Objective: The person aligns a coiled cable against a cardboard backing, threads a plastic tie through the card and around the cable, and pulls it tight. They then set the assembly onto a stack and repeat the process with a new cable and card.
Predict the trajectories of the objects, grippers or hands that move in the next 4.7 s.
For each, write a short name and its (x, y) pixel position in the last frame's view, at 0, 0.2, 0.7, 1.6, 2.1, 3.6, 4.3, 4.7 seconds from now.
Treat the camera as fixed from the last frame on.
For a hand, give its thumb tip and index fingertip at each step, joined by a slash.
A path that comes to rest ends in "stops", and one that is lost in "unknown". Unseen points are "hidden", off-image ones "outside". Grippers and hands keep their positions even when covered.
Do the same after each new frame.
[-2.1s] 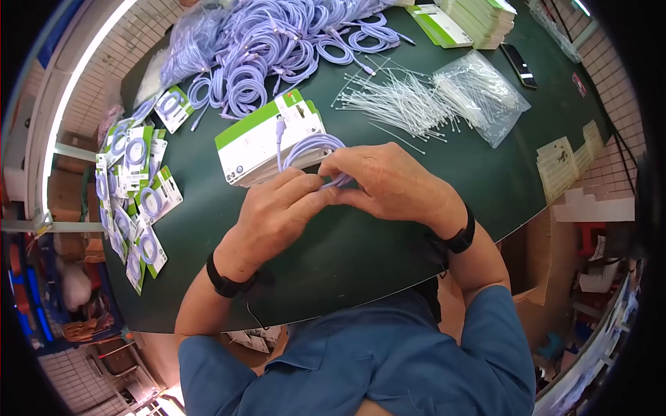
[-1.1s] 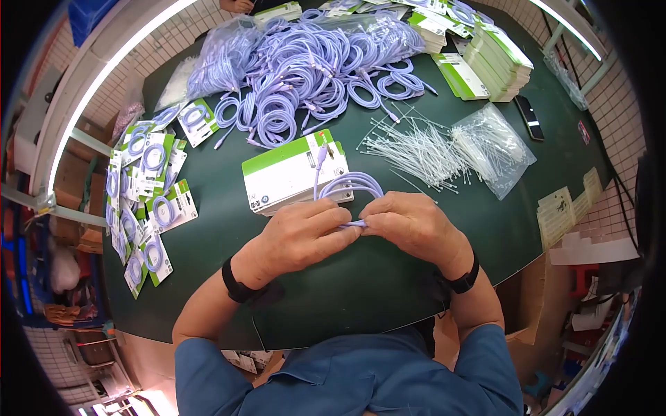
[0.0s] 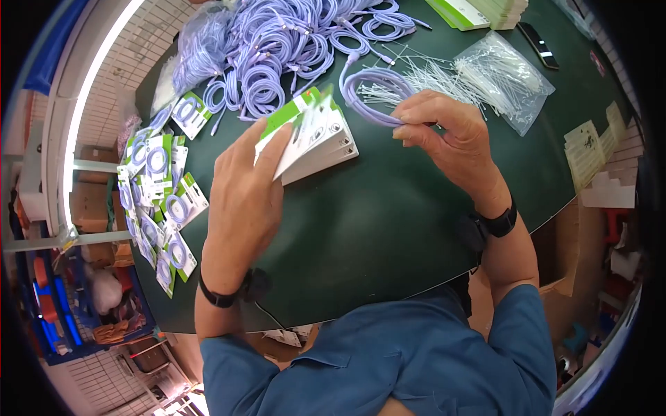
coiled purple USB cable: (378, 97) (356, 132) (342, 151) (331, 184) (316, 186) (322, 174) (304, 148) (288, 141)
green and white backing card: (288, 127) (347, 207) (351, 196) (338, 195) (323, 195) (318, 175) (314, 151) (305, 147)
left hand: (285, 180)/(279, 121) (319, 223)/(325, 202) (346, 203)/(337, 194) (339, 217)/(341, 178) (326, 206)/(305, 154) (319, 178)/(326, 165) (303, 151)/(310, 135) (286, 143)/(286, 125)
right hand: (396, 138)/(403, 121) (377, 171)/(383, 156) (355, 182)/(357, 175) (361, 214)/(357, 207) (343, 223)/(341, 215) (333, 208)/(328, 201) (334, 183)/(319, 172) (402, 111)/(401, 98)

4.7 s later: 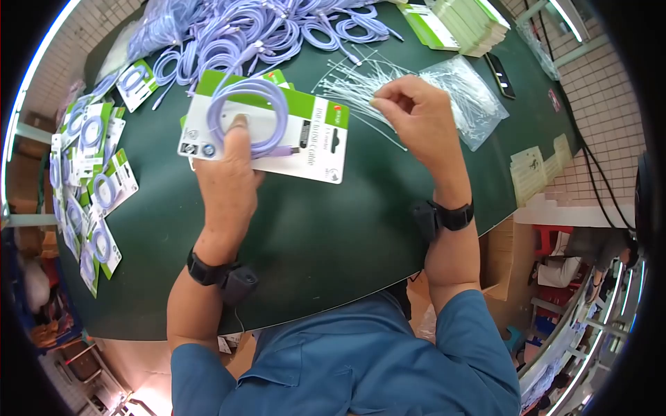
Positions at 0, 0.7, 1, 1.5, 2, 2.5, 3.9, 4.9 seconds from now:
coiled purple USB cable: (248, 118) (223, 104) (216, 103) (199, 102) (206, 95) (233, 111) (361, 250) (401, 299)
green and white backing card: (265, 127) (254, 117) (247, 116) (228, 108) (225, 102) (254, 113) (329, 242) (341, 272)
white zip tie: (380, 131) (355, 132) (367, 143) (341, 153) (324, 163) (386, 121) (342, 118) (366, 219)
left hand: (247, 118)/(248, 100) (222, 110)/(219, 95) (214, 108)/(208, 93) (196, 105)/(195, 93) (205, 118)/(211, 102) (225, 121)/(229, 103) (313, 239)/(332, 226) (316, 269)/(343, 261)
right hand: (372, 107)/(375, 95) (360, 138)/(371, 139) (369, 147)/(384, 146) (345, 160)/(354, 149) (327, 165)/(334, 161) (371, 100)/(375, 101) (347, 126)/(349, 129) (336, 235)/(336, 224)

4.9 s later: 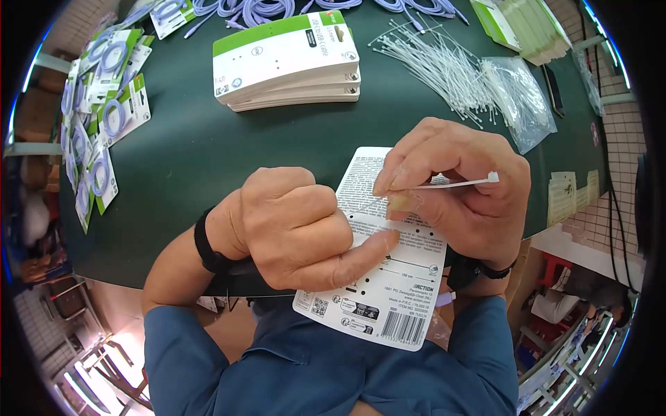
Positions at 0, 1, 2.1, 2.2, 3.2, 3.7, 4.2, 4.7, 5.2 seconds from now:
coiled purple USB cable: (445, 298) (445, 294) (343, 27) (359, 35) (371, 36) (379, 44) (392, 51) (394, 42) (390, 35)
green and white backing card: (380, 250) (381, 254) (370, 30) (383, 37) (376, 31) (383, 40) (389, 53) (392, 42) (392, 37)
white zip tie: (442, 185) (397, 208) (340, 121) (354, 126) (367, 139) (364, 127) (360, 122) (367, 147) (370, 161)
left hand: (346, 240)/(389, 237) (347, 243)/(390, 233) (330, 16)/outside (348, 34)/(336, 11) (361, 44)/(353, 18) (362, 52)/(355, 30) (373, 57)/(357, 28) (369, 49)/(341, 5) (372, 31)/(362, 10)
right hand: (391, 200)/(398, 184) (383, 213)/(382, 205) (364, 142)/(360, 144) (375, 123)/(377, 116) (373, 112)/(376, 109) (382, 104)/(387, 95) (377, 109)/(380, 99) (375, 122)/(382, 118) (365, 144)/(378, 144)

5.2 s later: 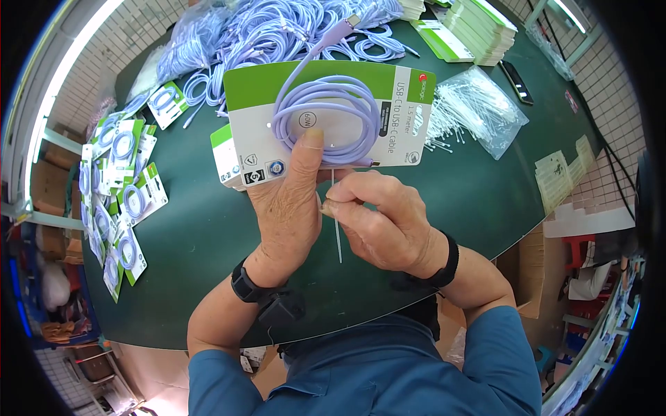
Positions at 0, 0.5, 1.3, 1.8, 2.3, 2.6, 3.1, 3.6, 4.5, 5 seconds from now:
coiled purple USB cable: (327, 120) (325, 121) (347, 132) (343, 136) (332, 132) (333, 134) (333, 133) (338, 135) (346, 139) (363, 155)
green and white backing card: (329, 121) (330, 121) (348, 133) (336, 128) (322, 124) (322, 122) (323, 121) (327, 126) (350, 134) (367, 153)
white zip tie: (336, 215) (333, 223) (358, 149) (345, 157) (342, 181) (346, 183) (346, 184) (338, 185) (346, 182) (357, 194)
left hand: (310, 127)/(306, 103) (309, 132)/(305, 107) (330, 148)/(315, 117) (330, 144)/(326, 126) (320, 143)/(313, 126) (322, 146)/(314, 128) (323, 147)/(316, 130) (328, 149)/(322, 135) (332, 149)/(318, 117) (349, 160)/(327, 123)
right hand: (333, 203)/(334, 204) (329, 225)/(338, 217) (353, 164)/(363, 161) (360, 152)/(346, 142) (353, 183)/(341, 180) (350, 178)/(352, 176) (351, 170)/(348, 171) (347, 169)/(339, 166) (429, 94)/(423, 85) (405, 170)/(383, 152)

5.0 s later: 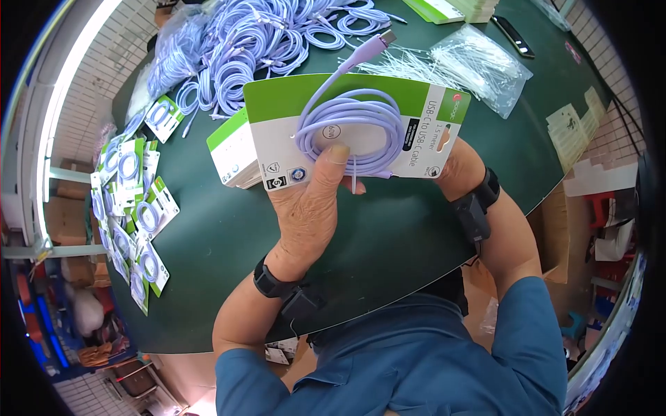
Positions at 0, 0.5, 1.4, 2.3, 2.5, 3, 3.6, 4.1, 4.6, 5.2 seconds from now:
coiled purple USB cable: (351, 133) (347, 133) (343, 138) (307, 127) (313, 127) (316, 182) (335, 188) (320, 177) (326, 172) (325, 170)
green and white backing card: (355, 130) (358, 132) (358, 136) (317, 117) (330, 124) (332, 171) (344, 176) (332, 164) (327, 161) (325, 157)
white zip tie: (354, 175) (355, 170) (367, 166) (331, 158) (323, 157) (334, 204) (325, 176) (317, 156) stops
left hand: (335, 141)/(309, 106) (337, 146)/(315, 114) (348, 153)/(327, 116) (314, 133)/(286, 97) (290, 152)/(272, 127) (302, 179)/(285, 134) (315, 193)/(322, 150) (306, 187)/(307, 162) (313, 184)/(310, 169) (309, 175)/(306, 168)
right hand: (403, 142)/(377, 126) (389, 165)/(361, 133) (358, 154)/(344, 120) (365, 98)/(358, 83) (364, 108)/(366, 85) (352, 151)/(348, 123) (336, 175)/(328, 159) (341, 163)/(343, 152) (341, 162)/(341, 152) unknown

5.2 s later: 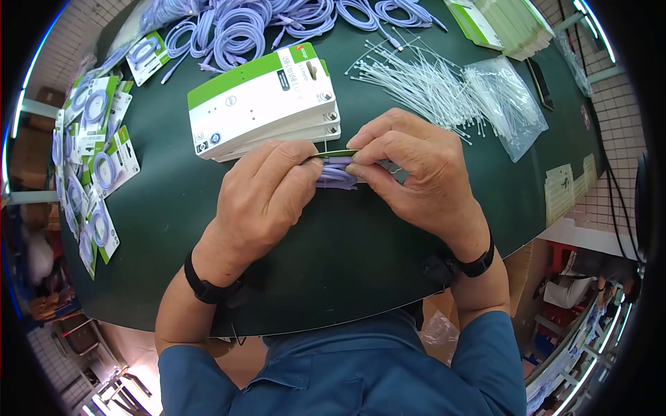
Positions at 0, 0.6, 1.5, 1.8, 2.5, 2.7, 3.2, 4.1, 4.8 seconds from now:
coiled purple USB cable: (333, 173) (348, 192) (351, 197) (355, 199) (368, 218) (369, 219) (366, 220) (361, 216) (361, 212)
green and white backing card: (337, 156) (370, 182) (369, 187) (372, 188) (389, 214) (389, 215) (385, 212) (383, 213) (382, 207)
white zip tie: (326, 147) (341, 157) (350, 161) (356, 163) (370, 183) (369, 183) (369, 180) (362, 180) (356, 181)
white zip tie: hidden hidden hidden (413, 112) (414, 126) (397, 124) (403, 110) (381, 140) (362, 141)
left hand: (310, 172)/(312, 165) (318, 189)/(324, 185) (321, 196)/(329, 192) (328, 195)/(333, 193) (345, 214)/(347, 211) (344, 216)/(346, 213) (340, 216)/(344, 212) (336, 215)/(340, 211) (335, 209)/(338, 205)

